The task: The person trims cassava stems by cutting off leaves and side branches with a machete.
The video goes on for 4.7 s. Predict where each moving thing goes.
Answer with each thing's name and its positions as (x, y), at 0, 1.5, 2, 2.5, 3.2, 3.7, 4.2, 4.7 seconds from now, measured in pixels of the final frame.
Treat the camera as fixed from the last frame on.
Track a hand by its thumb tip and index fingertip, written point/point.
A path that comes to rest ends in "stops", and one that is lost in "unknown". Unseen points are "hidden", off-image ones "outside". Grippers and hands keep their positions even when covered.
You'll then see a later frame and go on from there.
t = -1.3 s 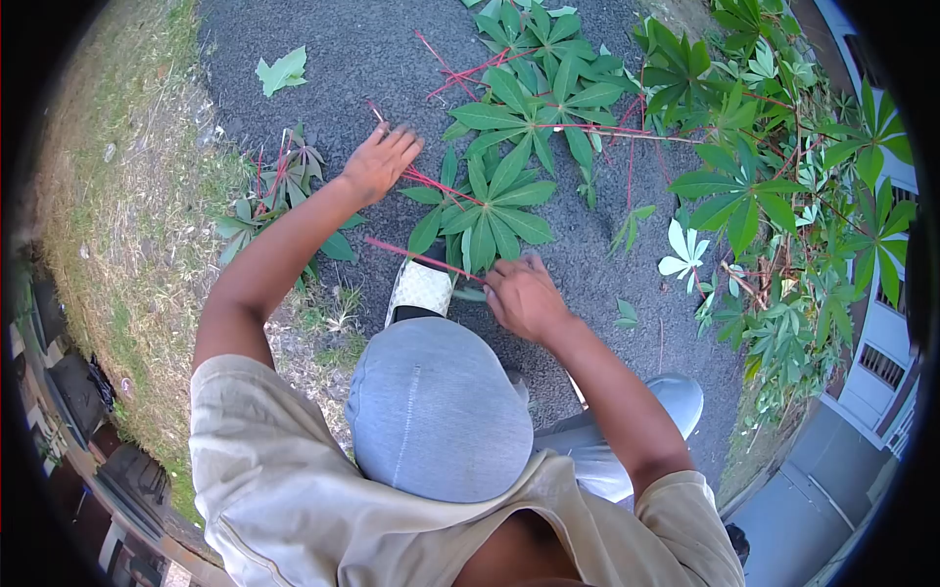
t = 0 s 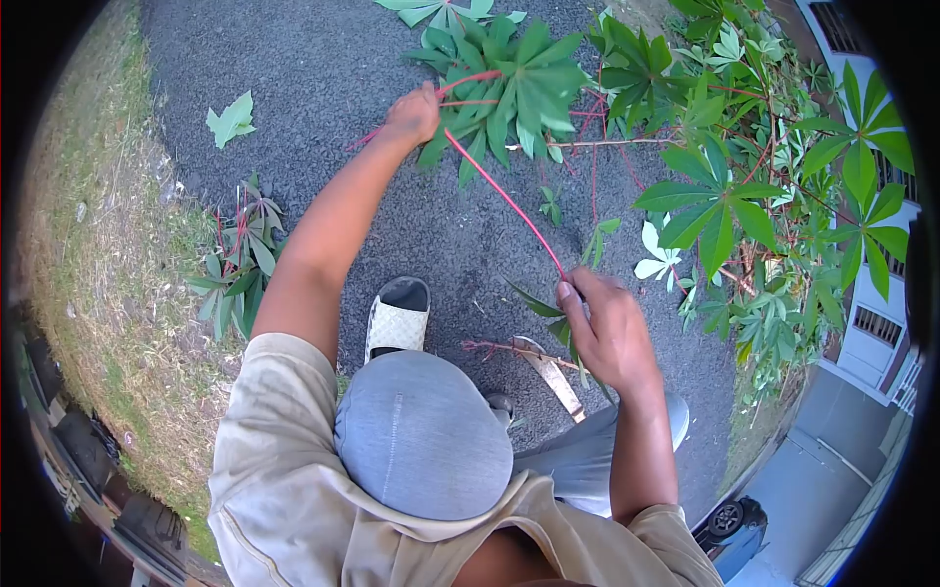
large bunch of cassava leaves: (502, 88) (495, 89) (491, 87) (459, 101) (439, 100) (256, 105) (252, 269) (232, 284)
cassava leaf with long red stalk: (566, 293) (530, 322) (519, 329) (525, 330) (507, 336) (502, 341) (522, 295) (277, 299)
pale green cassava leaf: hidden hidden hidden hidden hidden (342, 134) (304, 161) (304, 161)
left hand: (429, 102)/(423, 95) (440, 135)/(430, 132) (428, 133)/(424, 125) (402, 174)/(391, 171) (399, 177)/(386, 167) (232, 239)/(237, 233) (285, 357)/(271, 361) (250, 149)/(262, 122)
right hand: (570, 291)/(578, 293) (542, 339)/(547, 336) (526, 346)/(533, 342) (532, 347)/(539, 343) (510, 359)/(520, 355) (499, 364)/(508, 362) (509, 328)/(513, 320) (310, 368)/(304, 364)

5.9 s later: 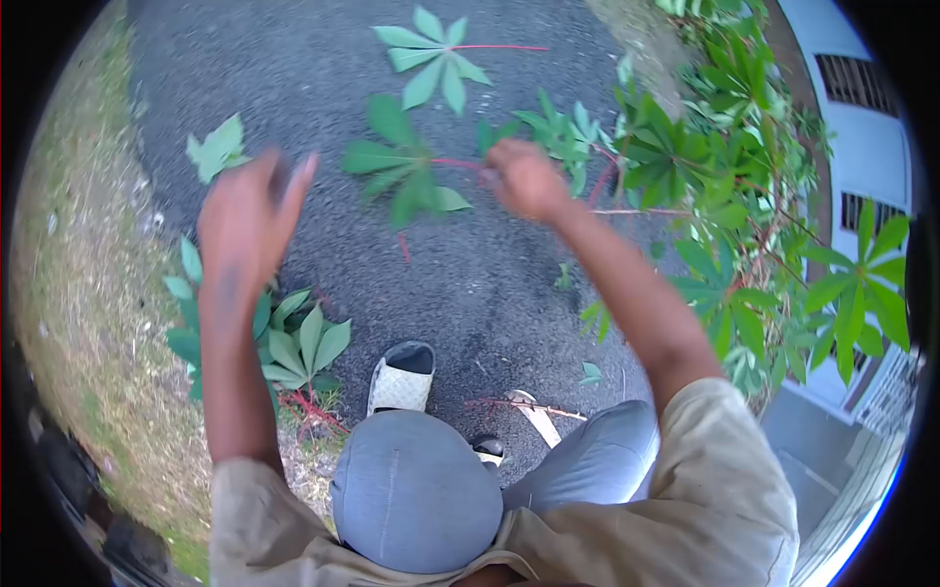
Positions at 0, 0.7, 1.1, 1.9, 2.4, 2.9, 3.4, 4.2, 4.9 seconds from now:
machete with wooden handle: (538, 418) (538, 418) (538, 418) (538, 418) (538, 418) (538, 418) (529, 407) (538, 405) (602, 380)
slender cassava stem with red leaf stalks: (646, 211) (646, 211) (646, 211) (654, 235) (608, 207) (322, 229) (427, 179) (409, 97) (402, 84)
bare knobbly cassava stem: (546, 409) (546, 409) (546, 409) (546, 409) (546, 409) (577, 382) stops
dark green cassava leaf: (404, 161) (449, 351) (389, 274) hidden hidden hidden hidden hidden hidden
pale cassava leaf with red stalk: (438, 54) (459, 55) (286, 253) hidden hidden hidden hidden hidden hidden
left hand: (312, 165)/(278, 183) (464, 71)/(469, 62) (294, 365)/(312, 343) (641, 232)/(638, 216) (566, 234)/(552, 219) (355, 228)/(369, 215) (437, 203)/(395, 189) (407, 63)/(392, 61) (408, 68)/(393, 59)
right hand: (490, 179)/(494, 170) (479, 415)/(483, 412) (382, 378)/(386, 372) (575, 427)/(575, 424) (574, 403)/(579, 393) (580, 411)/(590, 400) (542, 447)/(555, 434) (552, 451)/(562, 437) (654, 428)/(657, 428)

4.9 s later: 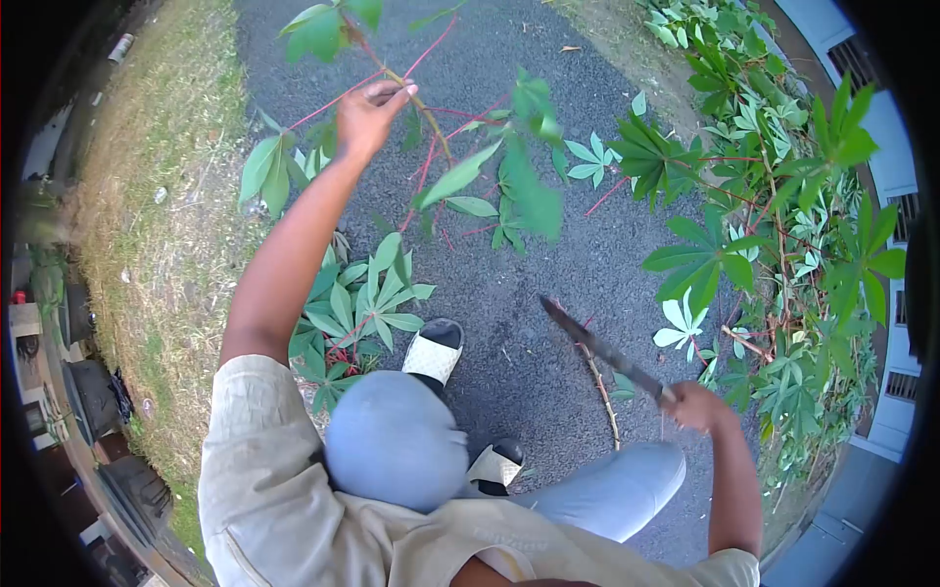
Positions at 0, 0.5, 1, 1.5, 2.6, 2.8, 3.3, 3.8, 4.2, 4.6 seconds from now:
machete with wooden handle: (605, 352) (446, 233) (452, 250) (460, 270) (487, 247) (453, 270) (432, 226) (525, 327) (543, 327) (529, 243)
slender cassava stem with red leaf stalks: (411, 95) (401, 153) (357, 155) (347, 156) (378, 120) (377, 118) (391, 173) (484, 178) (510, 166) (454, 160)
left hand: (413, 88)/(410, 87) (410, 167)/(404, 153) (368, 160)/(367, 158) (356, 167)/(351, 161) (386, 158)/(374, 160) (393, 189)/(393, 191) (387, 221)/(389, 221) (407, 204)/(402, 186) (505, 172)/(507, 165) (459, 181)/(456, 172)
right hand: (662, 406)/(669, 412) (470, 328)/(486, 330) (467, 317)/(480, 319) (479, 341)/(496, 348) (486, 389)/(497, 389) (480, 364)/(494, 372) (465, 293)/(491, 297) (554, 399)/(572, 404) (566, 403)/(579, 407) (526, 340)/(531, 346)

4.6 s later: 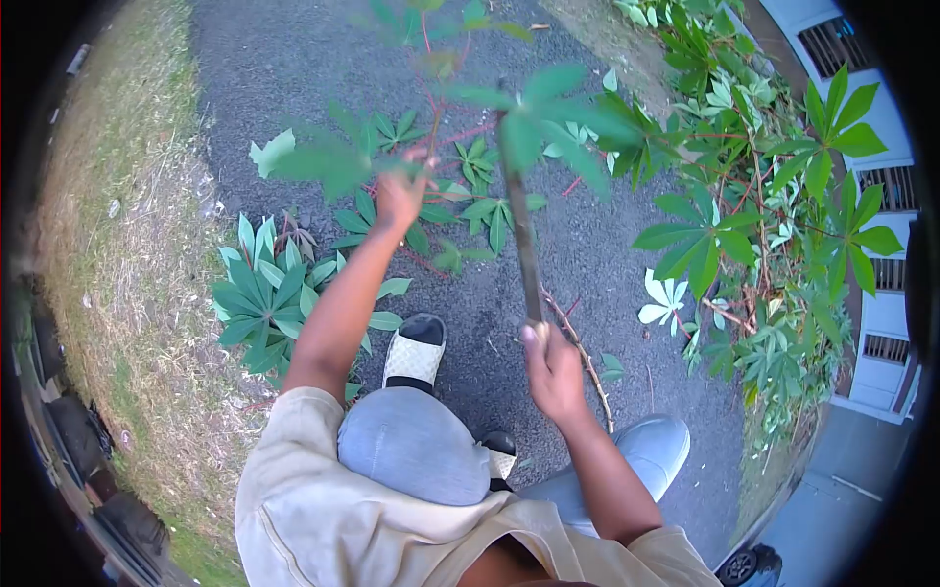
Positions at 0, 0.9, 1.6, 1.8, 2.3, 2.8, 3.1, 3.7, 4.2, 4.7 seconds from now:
machete with wooden handle: (521, 227) (510, 275) (528, 256) (485, 248) (471, 222) (469, 238) (509, 238) (462, 225) (468, 216) (456, 290)
slender cassava stem with red leaf stalks: (432, 139) (415, 147) (400, 149) (383, 191) (369, 208) (362, 213) (289, 146) (383, 180) (408, 185) (375, 210)
left hand: (436, 163)/(432, 154) (413, 174)/(407, 168) (371, 178)/(369, 170) (355, 215)/(353, 208) (362, 219)/(361, 214) (356, 225)/(355, 215) (282, 182)/(284, 167) (373, 223)/(374, 218) (398, 243)/(396, 231) (378, 224)/(373, 221)
right hand: (529, 333)/(533, 339) (544, 410)/(551, 408) (559, 372)/(568, 357) (522, 338)/(532, 334) (501, 311)/(512, 318) (496, 323)/(508, 330) (529, 338)/(531, 349) (487, 331)/(477, 349) (489, 329)/(467, 341) (477, 361)/(480, 382)

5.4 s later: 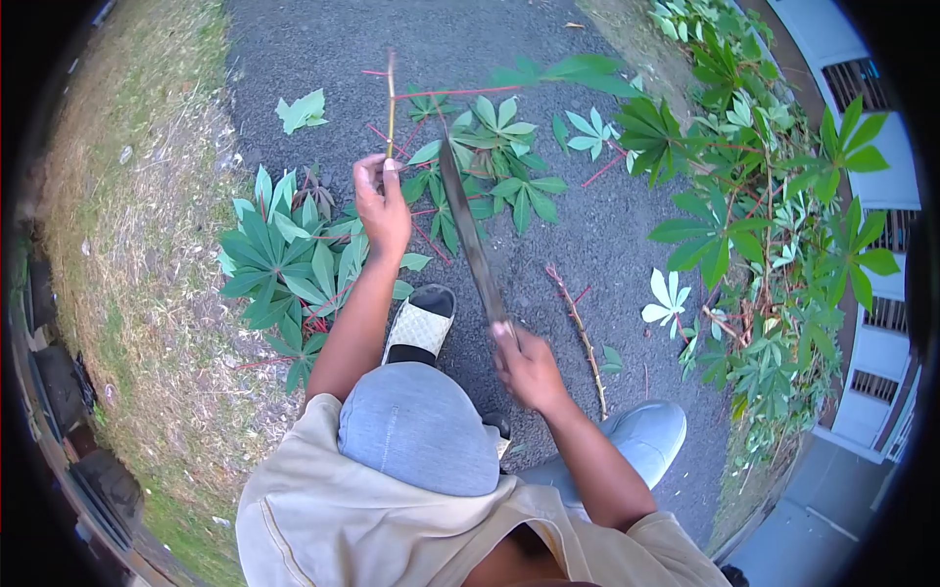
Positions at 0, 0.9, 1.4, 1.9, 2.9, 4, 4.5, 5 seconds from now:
machete with wooden handle: (470, 242) (517, 261) (506, 335) (503, 326) (507, 329) (503, 324) (506, 325) (518, 329)
slender cassava stem with red leaf stalks: (391, 132) (365, 55) (395, 57) stops
small bunch of cassava leaves: hidden (421, 204) (421, 204) (421, 204) (428, 207) (225, 149) (302, 249) (302, 249)
small cassava leaf: (429, 106) (429, 106) (429, 106) (429, 106) (429, 106) (429, 106) (429, 106) (322, 82)
left hand: (389, 163)/(384, 161) (352, 93)/(358, 76) (399, 156)/(412, 140) (398, 217)/(390, 210) (442, 255)/(425, 254) (234, 238)/(241, 237) (413, 161)/(400, 151) (369, 110)/(366, 108)
right hand: (498, 333)/(494, 352) (545, 348)/(549, 359) (545, 392)/(562, 390) (522, 369)/(538, 368) (519, 383)/(532, 372) (511, 374)/(522, 367) (515, 375)/(526, 371) (533, 380)/(540, 379)

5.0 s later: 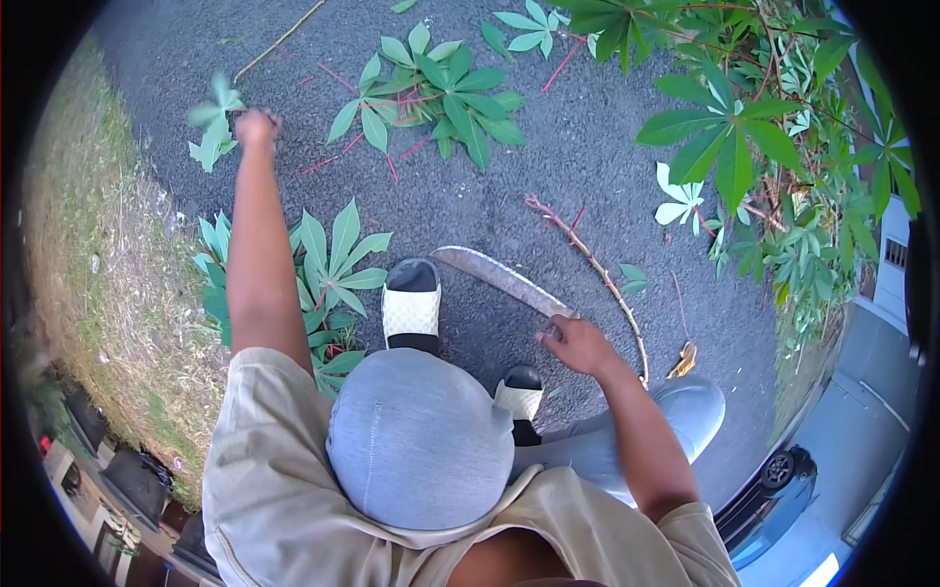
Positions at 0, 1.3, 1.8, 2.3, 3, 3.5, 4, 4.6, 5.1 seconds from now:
machete with wooden handle: (510, 283) (503, 281) (503, 281) (503, 281) (497, 281) (489, 283) (508, 279) (501, 280) (499, 278)
bunch of mixed green cassava leaves: (438, 95) (436, 85) (450, 92) (469, 106) (206, 219) (219, 309) stops
green cassava leaf sprig: hidden hidden hidden hidden (301, 154) (301, 154) (303, 150) (242, 224) hidden
left hand: (277, 105)/(274, 104) (418, 127)/(399, 88) (438, 135)/(434, 106) (456, 146)/(459, 123) (228, 288)/(221, 294) (271, 317)/(244, 315) (276, 169)/(274, 159) (215, 301)/(211, 297) (272, 203)/(246, 183)
right hand: (539, 340)/(550, 332) (533, 333)/(543, 322) (533, 335)/(543, 325) (532, 334)/(542, 323) (526, 332)/(535, 322) (523, 329)/(534, 320) (561, 327)/(574, 313) (540, 326)/(555, 313) (542, 321)/(555, 309)

